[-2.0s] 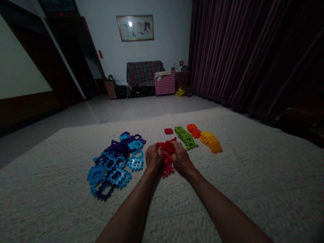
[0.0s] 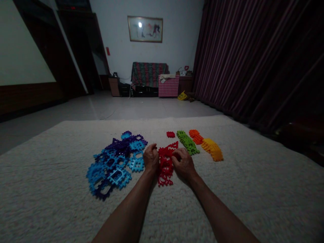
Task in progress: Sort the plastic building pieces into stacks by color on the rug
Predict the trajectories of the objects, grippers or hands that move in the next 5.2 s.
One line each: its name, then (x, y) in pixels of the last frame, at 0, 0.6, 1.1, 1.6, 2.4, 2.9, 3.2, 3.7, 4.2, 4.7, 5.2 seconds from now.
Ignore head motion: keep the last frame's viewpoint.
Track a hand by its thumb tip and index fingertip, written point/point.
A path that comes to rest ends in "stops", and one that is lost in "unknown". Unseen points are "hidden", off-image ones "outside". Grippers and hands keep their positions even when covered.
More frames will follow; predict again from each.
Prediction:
red square window tile: hidden hidden hidden hidden hidden (170, 146) (170, 146) (171, 132) (171, 134) stops
red triangle tile: (174, 146) (174, 146) (174, 146) (174, 146) (171, 138) (169, 141) (167, 143) (165, 147) stops
right hand: (174, 156)/(172, 156) (181, 148)/(178, 145) (178, 150)/(175, 144) (174, 155)/(171, 150) (172, 141)/(167, 136) (172, 148)/(168, 139) (170, 147)/(170, 143) (172, 134)/(170, 128) (173, 137)/(169, 129) (172, 138)/(166, 131) (176, 154)/(169, 146)

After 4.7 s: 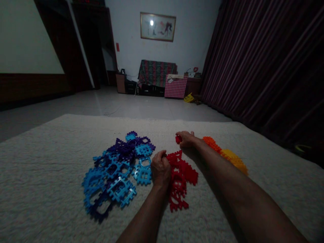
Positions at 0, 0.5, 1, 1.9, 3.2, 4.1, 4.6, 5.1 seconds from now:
solid red square tile: (191, 175) (191, 175) (191, 173) (186, 170) (181, 141) hidden hidden hidden
red square tile: hidden hidden hidden hidden (182, 167) (183, 168) (184, 169) (188, 153)
right hand: (182, 144)/(175, 136) (190, 167)/(182, 155) (193, 181)/(185, 169) (191, 179)/(187, 170) (181, 140)/(181, 140) unknown

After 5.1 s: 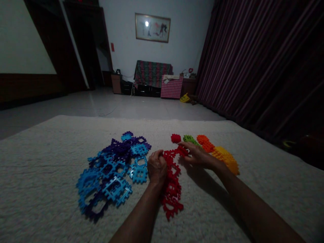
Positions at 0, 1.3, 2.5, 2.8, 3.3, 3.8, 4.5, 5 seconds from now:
red square tile: (183, 151) (176, 137) (176, 137) (176, 137) hidden hidden hidden hidden
red square frame tile: hidden (173, 167) (179, 157) (181, 146) (178, 139) stops
right hand: (184, 157)/(176, 145) (177, 160)/(174, 160) (180, 164)/(180, 159) (179, 150)/(179, 143) (175, 144)/(178, 137) (179, 140)/(178, 134) (176, 160)/(169, 158) (172, 155)/(174, 160)

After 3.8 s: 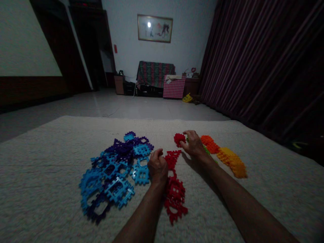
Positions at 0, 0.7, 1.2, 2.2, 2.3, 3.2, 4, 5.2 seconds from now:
red square window tile: (175, 189) (175, 189) (175, 189) (175, 189) (175, 189) (179, 187) (180, 155) (182, 142)
left hand: (159, 158)/(163, 150) (158, 159)/(162, 150) (160, 158)/(163, 149) (160, 160)/(166, 151) (163, 160)/(168, 153) stops
right hand: (182, 141)/(181, 134) (179, 161)/(172, 158) (175, 156)/(177, 161) (177, 163)/(176, 159) (175, 179)/(172, 170) (180, 188)/(178, 173) (184, 160)/(179, 150) (179, 144)/(183, 139)

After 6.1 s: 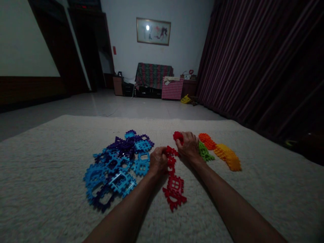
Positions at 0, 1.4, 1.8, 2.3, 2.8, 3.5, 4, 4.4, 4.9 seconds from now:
red four-pane window tile: (175, 185) (175, 185) (175, 185) (175, 185) (173, 185) (174, 184) (185, 162) (185, 154) (185, 146)
red square lattice tile: hidden (169, 160) (169, 160) (166, 153) stops
right hand: (179, 139)/(180, 135) (182, 167)/(175, 169) (177, 170)/(171, 173) (178, 165)/(173, 166) (178, 184)/(179, 182) (177, 174)/(176, 178) (193, 160)/(191, 162) unknown

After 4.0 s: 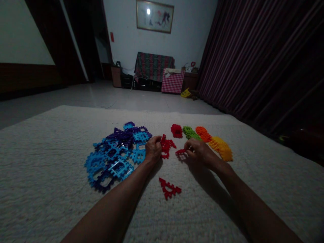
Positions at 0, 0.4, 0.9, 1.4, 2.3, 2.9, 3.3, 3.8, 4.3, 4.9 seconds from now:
red four-pane window tile: (181, 153) (181, 145) (182, 138) (178, 132) stops
red square lattice tile: (164, 142) (164, 142) (165, 143) (165, 142) (164, 143) (167, 150) (166, 151) (167, 151) (166, 150) (169, 150)
left hand: (158, 143)/(163, 139) (158, 143)/(163, 139) (158, 143)/(164, 139) (158, 143)/(164, 139) (158, 143)/(164, 139) (163, 154)/(168, 151) (158, 155)/(164, 150) (162, 155)/(166, 151) (160, 151)/(163, 150) (163, 151)/(166, 149)

